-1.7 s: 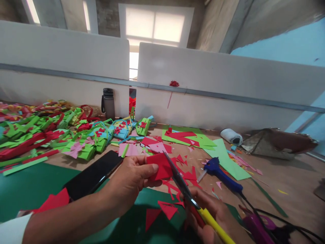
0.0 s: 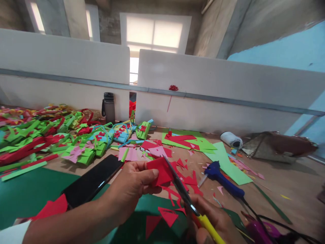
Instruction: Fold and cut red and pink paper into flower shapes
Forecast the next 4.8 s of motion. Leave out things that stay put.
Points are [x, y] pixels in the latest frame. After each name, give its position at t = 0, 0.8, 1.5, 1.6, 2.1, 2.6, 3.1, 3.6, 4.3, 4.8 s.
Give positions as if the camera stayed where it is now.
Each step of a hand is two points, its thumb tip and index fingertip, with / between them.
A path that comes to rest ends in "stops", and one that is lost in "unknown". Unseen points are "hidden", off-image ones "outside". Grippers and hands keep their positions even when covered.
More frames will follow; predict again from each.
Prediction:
scissors with yellow and red handles: [193, 209] [194, 210] [194, 211] [194, 211] [194, 211] [195, 212] [196, 213] [196, 215] [195, 214] [196, 217]
folded red paper: [160, 171] [160, 172] [160, 173] [160, 173] [158, 173] [157, 175] [156, 175] [155, 177] [159, 184] [158, 184]
left hand: [163, 170]/[162, 171] [162, 172]/[162, 175] [163, 173]/[160, 177] [163, 173]/[162, 175] [162, 173]/[163, 174] [160, 176]/[161, 177] [159, 177]/[162, 181] [156, 180]/[161, 184] [161, 184]/[161, 189] [160, 187]/[158, 191]
right hand: [186, 231]/[177, 210] [191, 234]/[176, 208] [189, 235]/[179, 213] [189, 234]/[179, 214] [192, 233]/[179, 214] [190, 239]/[180, 215] [191, 238]/[183, 216] [192, 210]/[184, 217] [190, 233]/[179, 213] outside/[180, 218]

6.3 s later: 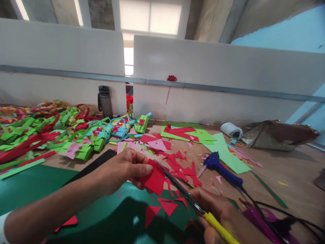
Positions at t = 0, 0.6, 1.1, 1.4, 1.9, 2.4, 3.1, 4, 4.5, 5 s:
scissors with yellow and red handles: [198, 208] [198, 209] [198, 210] [198, 209] [199, 210] [198, 210] [198, 209] [196, 209] [203, 181] [191, 180]
folded red paper: [153, 178] [154, 179] [155, 180] [155, 180] [155, 180] [155, 180] [155, 182] [155, 179] [164, 176] [165, 201]
left hand: [157, 169]/[148, 181] [157, 170]/[153, 181] [158, 171]/[152, 181] [158, 171]/[153, 182] [158, 172]/[154, 182] [158, 171]/[154, 183] [157, 172]/[151, 181] [157, 171]/[153, 180] [162, 169]/[162, 180] [162, 193]/[165, 205]
right hand: outside/[188, 215] [198, 235]/[181, 210] [190, 202]/[186, 208] [192, 212]/[185, 212] outside/[188, 221] [191, 215]/[187, 216] [191, 198]/[186, 217] [189, 219]/[184, 216] [189, 200]/[192, 192] [176, 199]/[187, 197]

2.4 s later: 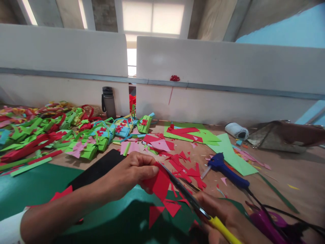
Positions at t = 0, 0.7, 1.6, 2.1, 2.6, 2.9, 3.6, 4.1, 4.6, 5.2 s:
scissors with yellow and red handles: [203, 212] [203, 211] [201, 211] [207, 183] [195, 181] [198, 189] [194, 196] [193, 206] [195, 196] [191, 200]
folded red paper: [159, 181] [159, 182] [159, 180] [167, 177] [169, 202] [165, 205] [169, 210] [172, 219] [166, 228] [171, 236]
left hand: [162, 171]/[158, 183] [161, 172]/[155, 182] [161, 172]/[157, 181] [166, 170]/[166, 181] [166, 194]/[169, 206] [163, 202]/[160, 212] [165, 209]/[168, 207] [167, 205]/[172, 206] [172, 220]/[170, 222] [179, 207]/[168, 216]
right hand: [196, 217]/[191, 218] [196, 200]/[191, 219] [194, 221]/[188, 218] [194, 202]/[196, 193] [180, 200]/[192, 198] [179, 212]/[190, 201] [187, 219]/[185, 201] [178, 220]/[180, 187] [181, 220]/[184, 187] [177, 229]/[181, 196]

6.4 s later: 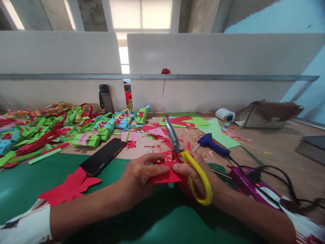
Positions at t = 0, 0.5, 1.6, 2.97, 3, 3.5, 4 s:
scissors with yellow and red handles: [179, 150] hidden [187, 150] [189, 145] [189, 145] [186, 145] hidden
folded red paper: [167, 173] [164, 167] [170, 170] [165, 150] [165, 150] [159, 139] [150, 129]
left hand: [164, 177]/[173, 169] [162, 163]/[168, 159] [173, 168]/[174, 161] [166, 149]/[170, 145] [166, 149]/[170, 145] [159, 139]/[160, 137] [150, 129]/[148, 126]

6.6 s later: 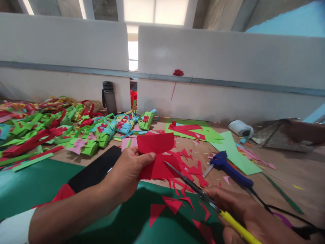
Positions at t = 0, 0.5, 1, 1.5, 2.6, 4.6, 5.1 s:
scissors with yellow and red handles: [213, 205] [213, 206] [212, 207] [212, 207] [216, 215] hidden [198, 199]
folded red paper: [158, 156] [160, 159] [160, 159] [160, 159] [159, 172] [152, 146] [152, 147]
left hand: [159, 155]/[160, 150] [162, 158]/[163, 152] [164, 158]/[164, 151] [165, 159]/[163, 154] [154, 150]/[157, 149] [153, 147]/[150, 147] [154, 148]/[151, 150]
right hand: [214, 228]/[196, 202] [210, 227]/[193, 204] [207, 231]/[191, 207] [215, 232]/[197, 213] [219, 239]/[213, 228] unknown

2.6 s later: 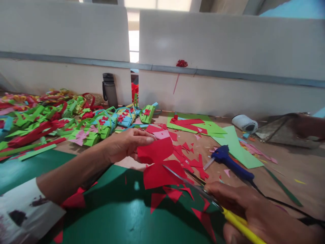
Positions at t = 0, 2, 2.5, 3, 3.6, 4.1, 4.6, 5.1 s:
scissors with yellow and red handles: [216, 205] hidden [199, 190] [200, 191] stops
folded red paper: [160, 163] [154, 138] [153, 139] [154, 139] [154, 140] [154, 140] [154, 140] [156, 143]
left hand: [156, 142]/[158, 141] [154, 139]/[151, 139] [155, 140]/[152, 141] [158, 139]/[153, 142] [156, 141]/[152, 143] [158, 140]/[154, 139] [157, 141]/[155, 139] [160, 144]/[153, 144]

